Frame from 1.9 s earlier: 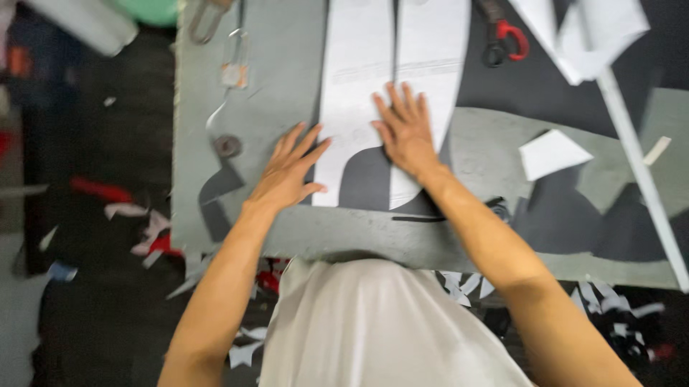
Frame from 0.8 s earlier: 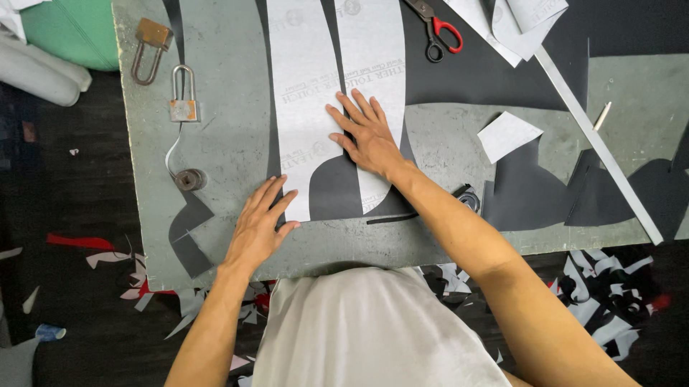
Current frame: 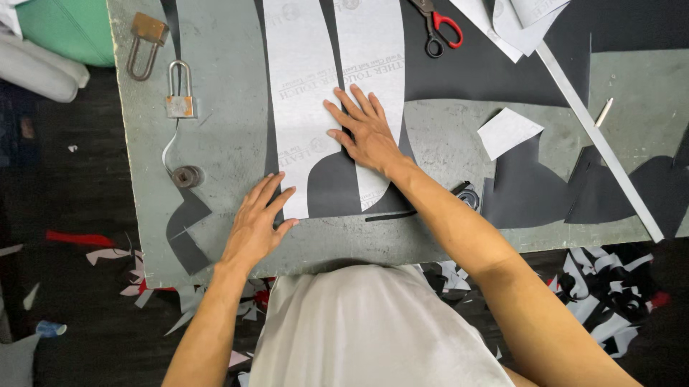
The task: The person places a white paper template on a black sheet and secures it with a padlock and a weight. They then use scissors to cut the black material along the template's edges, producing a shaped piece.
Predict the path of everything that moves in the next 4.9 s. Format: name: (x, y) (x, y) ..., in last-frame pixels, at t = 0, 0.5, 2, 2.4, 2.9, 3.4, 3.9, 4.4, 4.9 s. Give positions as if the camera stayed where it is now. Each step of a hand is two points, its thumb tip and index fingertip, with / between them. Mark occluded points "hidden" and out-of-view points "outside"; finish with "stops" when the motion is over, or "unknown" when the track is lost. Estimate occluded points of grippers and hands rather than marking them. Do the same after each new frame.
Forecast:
silver padlock: (180, 98) (180, 98) (180, 98) (180, 98) (192, 58) (319, 83) (328, 89) stops
round metal weight: (187, 176) (187, 176) (187, 176) (187, 176) (187, 176) (187, 176) (165, 102) outside outside
rusty brown padlock: (146, 41) (146, 41) (146, 41) (146, 41) (146, 41) (146, 41) (146, 41) (146, 41) outside
left hand: (296, 226)/(294, 192) (293, 198)/(299, 168) (294, 198)/(300, 166) (294, 194)/(300, 162) (300, 195)/(304, 162) (293, 186)/(298, 154) (294, 184)/(298, 170) (278, 177)/(290, 141) (279, 176)/(291, 142)
right hand: (331, 136)/(326, 106) (350, 126)/(350, 94) (346, 127)/(348, 93) (336, 120)/(345, 79) (217, 94)/(198, 56) (326, 109)/(312, 77) (199, 137)/(174, 109) outside outside

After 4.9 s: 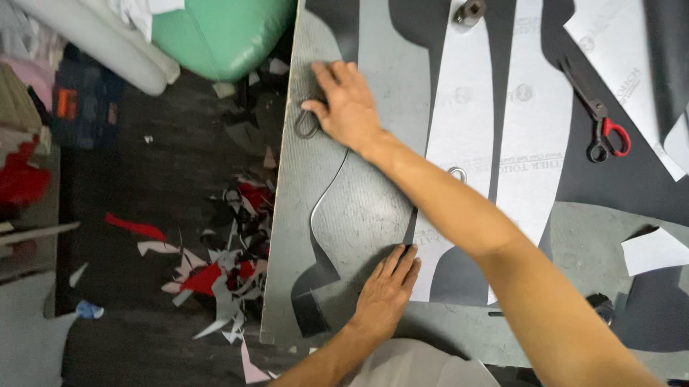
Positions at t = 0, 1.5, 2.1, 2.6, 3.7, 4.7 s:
rusty brown padlock: (312, 116) (484, 162) stops
scissors with red and black handles: (601, 116) (547, 167) (414, 353) (406, 342) (401, 320) (380, 318)
left hand: (399, 290)/(416, 257) (411, 296)/(413, 277) (435, 288)/(450, 268) (435, 287)/(449, 272) (435, 274)/(456, 265) (444, 261)/(473, 258)
right hand: (304, 104)/(315, 63) (586, 201)/(592, 190) outside/(424, 385) outside/(417, 363) (406, 360)/(411, 344) (390, 334)/(394, 327)

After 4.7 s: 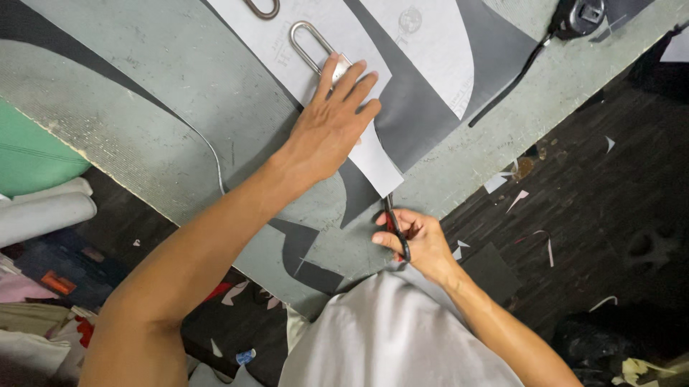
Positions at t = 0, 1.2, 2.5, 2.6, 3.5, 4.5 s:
scissors with red and black handles: (393, 220) (341, 217) (324, 192) (329, 205) (418, 232) (416, 232)
left hand: (356, 135)/(372, 106) (340, 111)/(375, 93) (337, 113)/(380, 89) (336, 113)/(378, 90) (347, 185)/(375, 170) (357, 192)/(378, 169)
right hand: (374, 238)/(378, 228) (327, 203)/(338, 212) (314, 170)/(317, 183) (318, 186)/(324, 196) (423, 280)/(424, 261) (418, 272)/(422, 255)

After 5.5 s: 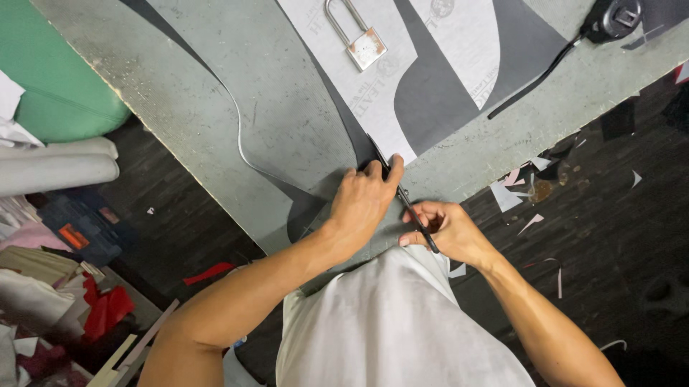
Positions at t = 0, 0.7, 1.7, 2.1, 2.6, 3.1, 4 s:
scissors with red and black handles: (407, 202) (408, 189) (403, 158) (404, 149) (403, 135) (390, 113) (359, 66)
left hand: (374, 194)/(395, 153) (385, 195)/(401, 152) (382, 181)/(391, 118) (365, 97)/(363, 96) (366, 101)/(367, 105) (366, 99)/(367, 105) (363, 105)/(362, 103)
right hand: (403, 244)/(408, 227) (402, 228)/(406, 212) (401, 198)/(405, 186) (406, 196)/(411, 185) (404, 182)/(409, 171) (390, 160)/(398, 150) (355, 108)/(362, 107)

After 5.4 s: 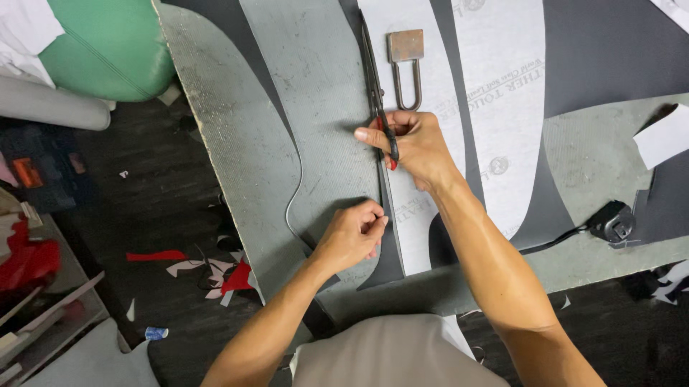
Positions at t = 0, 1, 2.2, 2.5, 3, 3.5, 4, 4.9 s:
scissors with red and black handles: (379, 99) (362, 34) outside (392, 25) (480, 279) (444, 267) (443, 268) (446, 235)
left hand: (386, 220)/(384, 223) (389, 218)/(385, 221) (389, 222)/(386, 224) (390, 221)/(388, 226) (440, 207)/(440, 179) (417, 210)/(429, 167) (419, 211)/(429, 169) (412, 207)/(418, 150)
right hand: (358, 133)/(371, 136) (340, 63)/(356, 71) (337, 18)/(357, 32) (377, 57)/(391, 62) (482, 318)/(471, 303) (437, 303)/(433, 291) (429, 302)/(434, 293) (426, 268)/(435, 259)

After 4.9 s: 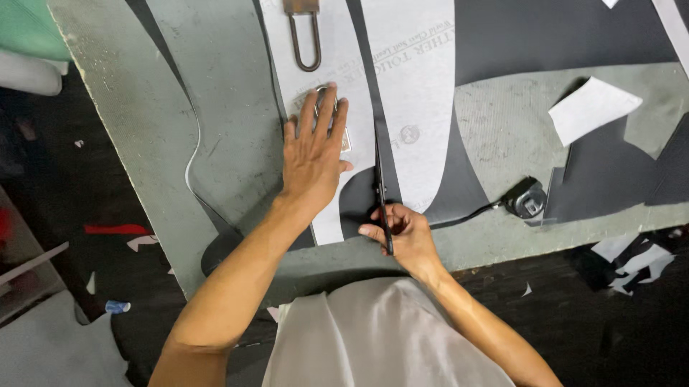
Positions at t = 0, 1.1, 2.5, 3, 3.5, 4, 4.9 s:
scissors with red and black handles: (383, 196) (385, 115) (345, 8) outside outside outside outside
left hand: (345, 168)/(343, 104) (353, 153)/(340, 101) (272, 28)/outside outside outside outside outside
right hand: (362, 230)/(374, 221) (368, 151)/(380, 144) (335, 59)/(348, 57) (327, 32)/(340, 30) (318, 7)/(332, 6) outside outside

